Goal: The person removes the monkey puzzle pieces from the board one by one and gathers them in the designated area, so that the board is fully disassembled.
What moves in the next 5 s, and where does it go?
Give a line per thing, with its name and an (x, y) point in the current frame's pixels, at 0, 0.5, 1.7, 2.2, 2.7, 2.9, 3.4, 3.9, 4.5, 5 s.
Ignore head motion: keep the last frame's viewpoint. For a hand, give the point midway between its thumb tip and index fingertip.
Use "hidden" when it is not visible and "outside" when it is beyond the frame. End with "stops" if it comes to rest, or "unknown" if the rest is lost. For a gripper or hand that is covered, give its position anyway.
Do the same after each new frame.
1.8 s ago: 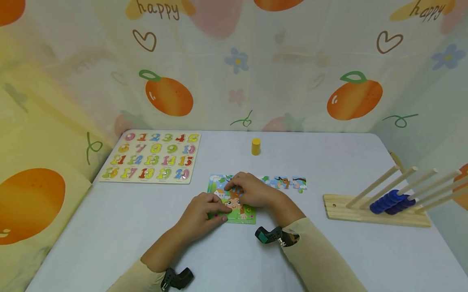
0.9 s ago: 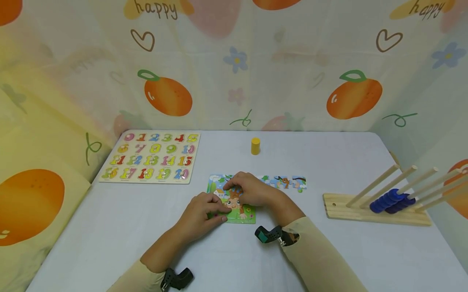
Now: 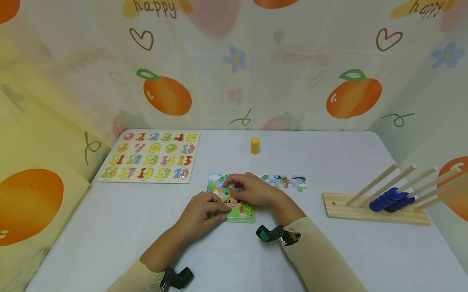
monkey face puzzle piece: (233, 199) (233, 197) (258, 192) (278, 195) (284, 204) stops
right hand: (224, 190) (225, 187) (251, 178) (271, 182) (279, 192) (278, 193) (279, 194) (279, 193) (270, 188) (257, 183)

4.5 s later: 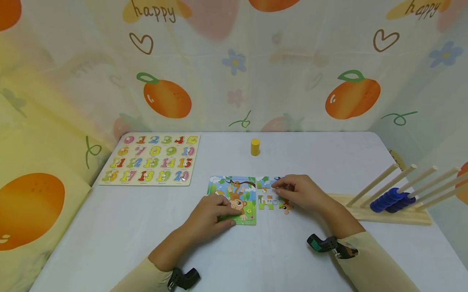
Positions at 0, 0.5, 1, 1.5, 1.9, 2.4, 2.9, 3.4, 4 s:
right hand: (270, 190) (257, 185) (238, 188) (235, 196) (236, 197) (241, 197) stops

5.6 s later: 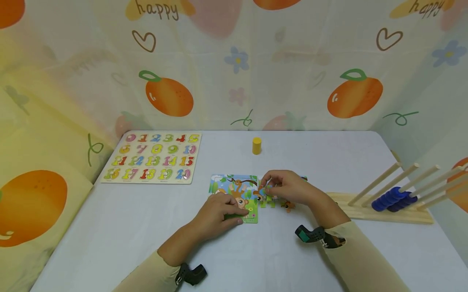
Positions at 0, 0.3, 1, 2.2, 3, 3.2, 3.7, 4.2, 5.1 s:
monkey ear and tree puzzle piece: (260, 195) (278, 193) (303, 199) stops
left hand: (241, 217) (241, 217) (242, 218) (241, 217) (238, 220) (232, 215) (210, 205) (206, 206) (207, 206)
right hand: (260, 189) (276, 189) (299, 195) (300, 197) (301, 195) (299, 194) (286, 193) (257, 198) (215, 199)

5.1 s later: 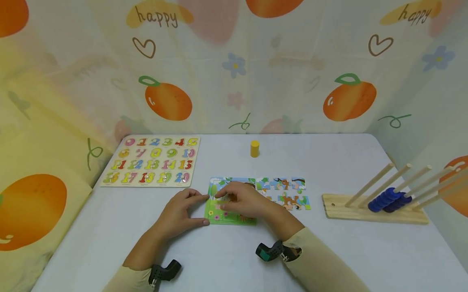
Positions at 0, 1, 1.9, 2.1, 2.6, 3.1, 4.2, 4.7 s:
green corner puzzle piece with flowers: (214, 213) (213, 213) (213, 212) (214, 211) (213, 211) (214, 210) (228, 202) (245, 206)
right hand: (214, 201) (212, 207) (217, 205) (216, 205) (216, 205) (212, 202) (224, 192) (241, 197)

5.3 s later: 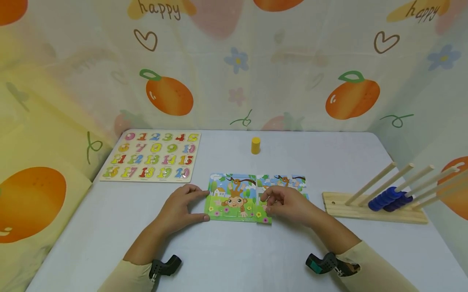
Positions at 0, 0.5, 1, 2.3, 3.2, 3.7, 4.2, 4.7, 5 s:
green corner puzzle piece with flowers: (263, 213) (267, 220) stops
left hand: (206, 205) (206, 205) (206, 205) (218, 207) stops
right hand: (260, 206) (263, 213) (263, 214) (254, 206) (216, 202) (222, 209) (228, 206) stops

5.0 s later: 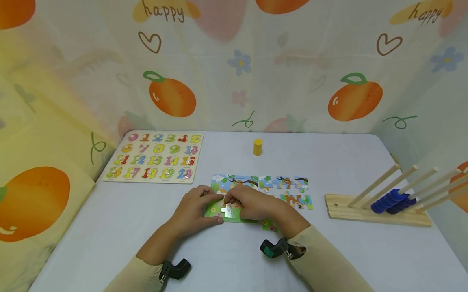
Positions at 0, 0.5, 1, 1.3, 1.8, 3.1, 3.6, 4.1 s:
green edge puzzle piece with pink flower: (231, 212) (231, 212) (231, 211) (232, 209) (235, 206) (283, 219) (292, 227) (292, 228)
right hand: (231, 206) (228, 207) (224, 202) (226, 199) (229, 194) (275, 211) (283, 219) (285, 220)

